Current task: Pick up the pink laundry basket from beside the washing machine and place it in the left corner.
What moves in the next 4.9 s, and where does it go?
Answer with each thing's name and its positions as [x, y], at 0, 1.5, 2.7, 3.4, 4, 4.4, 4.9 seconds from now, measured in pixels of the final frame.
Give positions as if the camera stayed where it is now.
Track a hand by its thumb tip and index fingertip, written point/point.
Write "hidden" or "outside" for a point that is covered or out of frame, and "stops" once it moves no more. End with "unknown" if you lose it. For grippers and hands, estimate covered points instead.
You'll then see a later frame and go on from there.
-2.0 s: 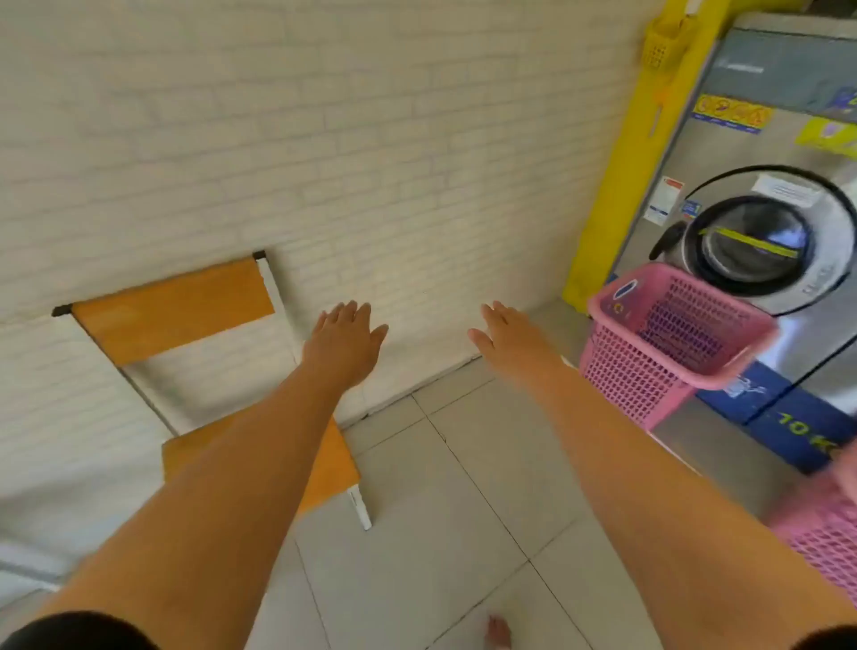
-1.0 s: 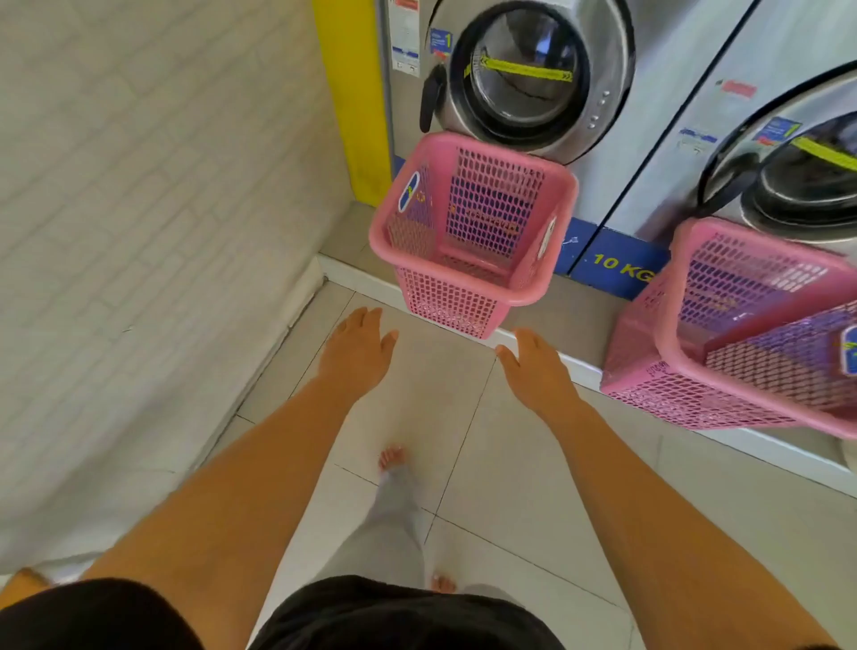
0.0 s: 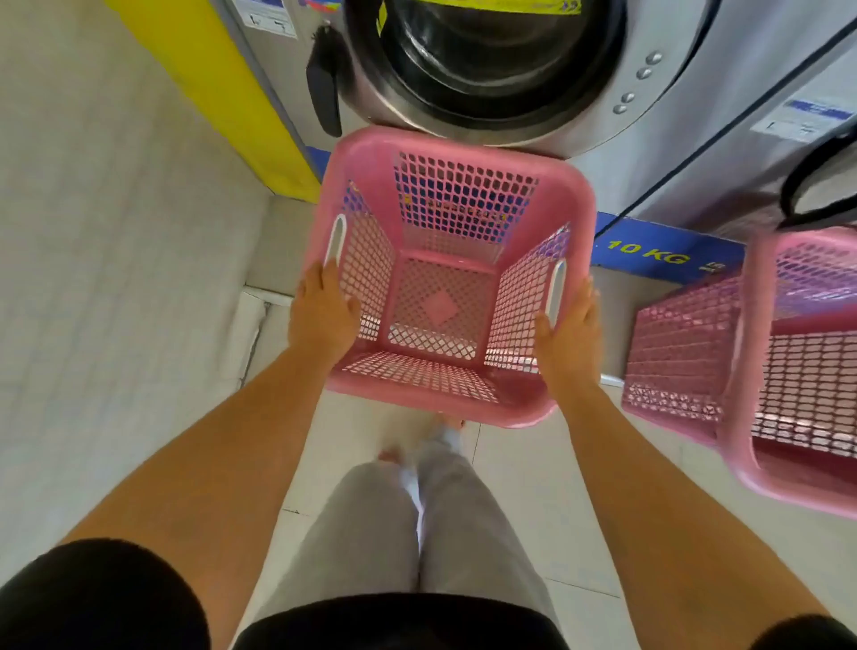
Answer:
pink laundry basket: [449, 279] [380, 327] outside [202, 627] [196, 614] [187, 619] [187, 619]
left hand: [355, 294]/[328, 261] [207, 379]/[183, 331] outside outside outside outside outside
right hand: [543, 316]/[589, 282] [500, 296]/[497, 240] outside/[115, 640] [180, 582]/[142, 574] [181, 571]/[142, 561] [180, 606]/[148, 581] outside/[192, 610]

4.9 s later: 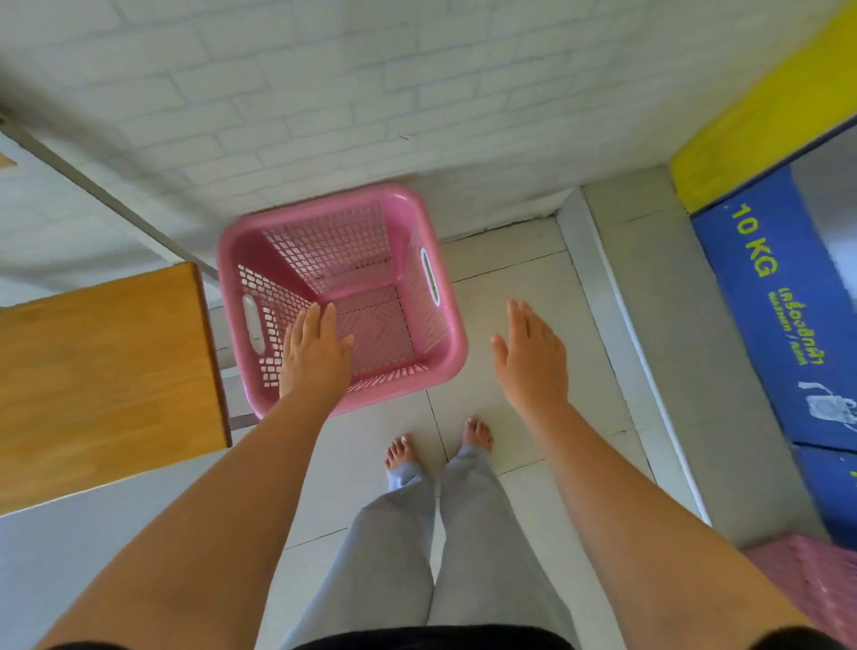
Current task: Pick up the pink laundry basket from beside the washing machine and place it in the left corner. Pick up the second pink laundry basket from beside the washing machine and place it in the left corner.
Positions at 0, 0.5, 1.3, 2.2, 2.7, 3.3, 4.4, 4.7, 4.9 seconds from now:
pink laundry basket: [810, 583] [810, 583] [810, 583] [831, 637] [792, 616] [805, 643] [653, 510] [579, 425] [477, 376]
left hand: [345, 333]/[324, 303] [509, 373]/[504, 331] outside outside outside outside outside outside outside
right hand: [498, 337]/[515, 302] [683, 448]/[717, 420] outside outside outside outside outside outside outside

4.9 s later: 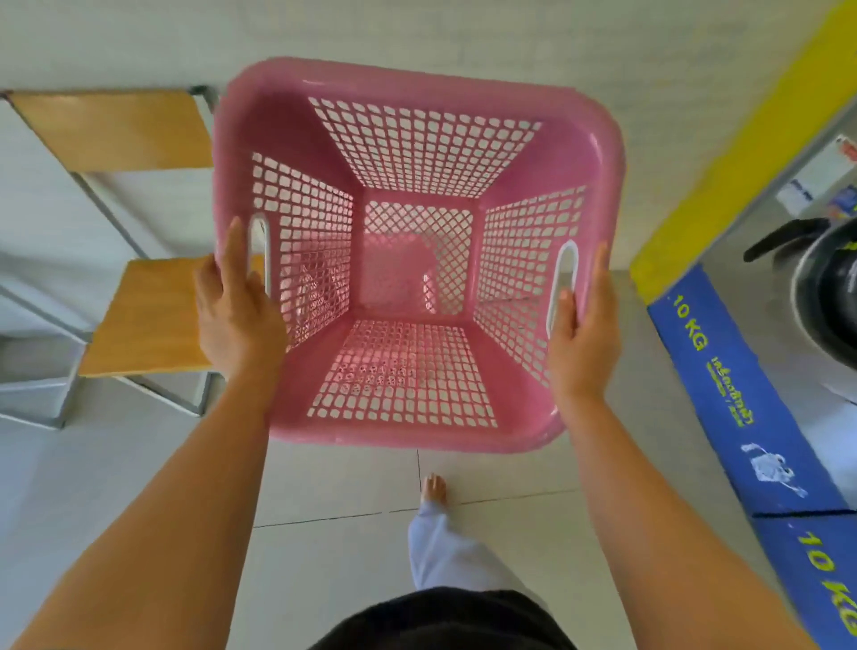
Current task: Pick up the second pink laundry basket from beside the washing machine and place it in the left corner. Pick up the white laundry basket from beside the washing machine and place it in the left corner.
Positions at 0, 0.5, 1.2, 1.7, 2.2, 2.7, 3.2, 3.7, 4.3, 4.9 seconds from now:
pink laundry basket: [418, 257] [356, 240] [354, 268] [365, 297] stops
left hand: [251, 279]/[227, 224] [228, 239]/[218, 195] [256, 240]/[258, 214] [280, 277]/[284, 246] [304, 272]/[298, 261] [306, 259]/[302, 253] [365, 292]/[368, 280] [523, 422]/[530, 399] outside outside
right hand: [572, 288]/[608, 249] [462, 224]/[476, 187] [424, 231]/[433, 206] [427, 267]/[434, 241] [418, 275]/[431, 264] [422, 273]/[439, 263] [476, 359]/[504, 356] [634, 609]/[675, 620] outside outside

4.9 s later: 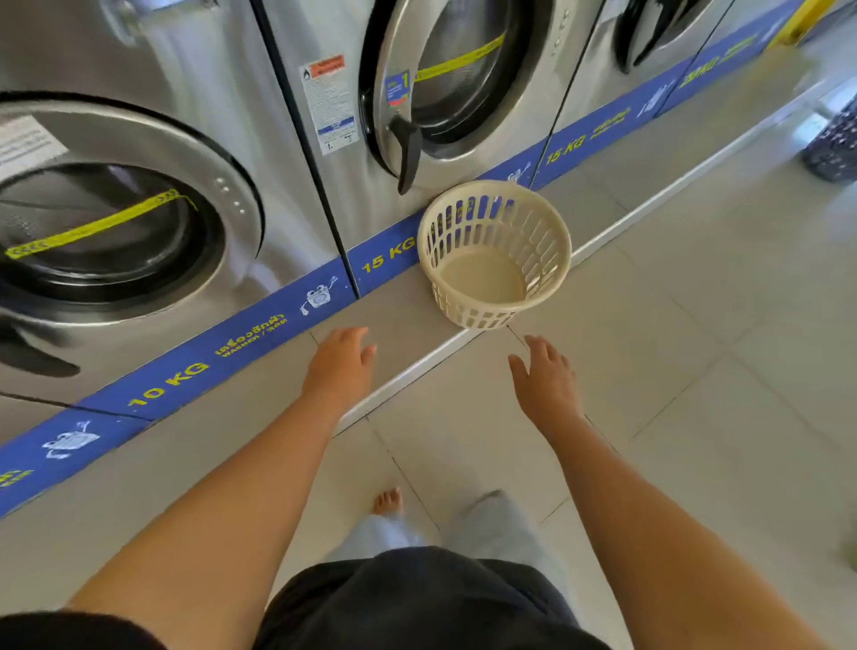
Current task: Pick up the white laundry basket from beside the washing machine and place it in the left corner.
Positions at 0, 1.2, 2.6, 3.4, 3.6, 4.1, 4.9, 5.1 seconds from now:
round white laundry basket: [491, 255] [478, 273] [466, 324] [332, 470] [277, 516] outside outside outside
left hand: [369, 346]/[360, 329] [472, 266]/[452, 268] [436, 333]/[411, 313] outside outside outside outside outside
right hand: [515, 355]/[529, 339] [565, 226]/[568, 213] [531, 218]/[514, 193] [339, 339]/[289, 323] [252, 388]/[195, 378] outside outside outside

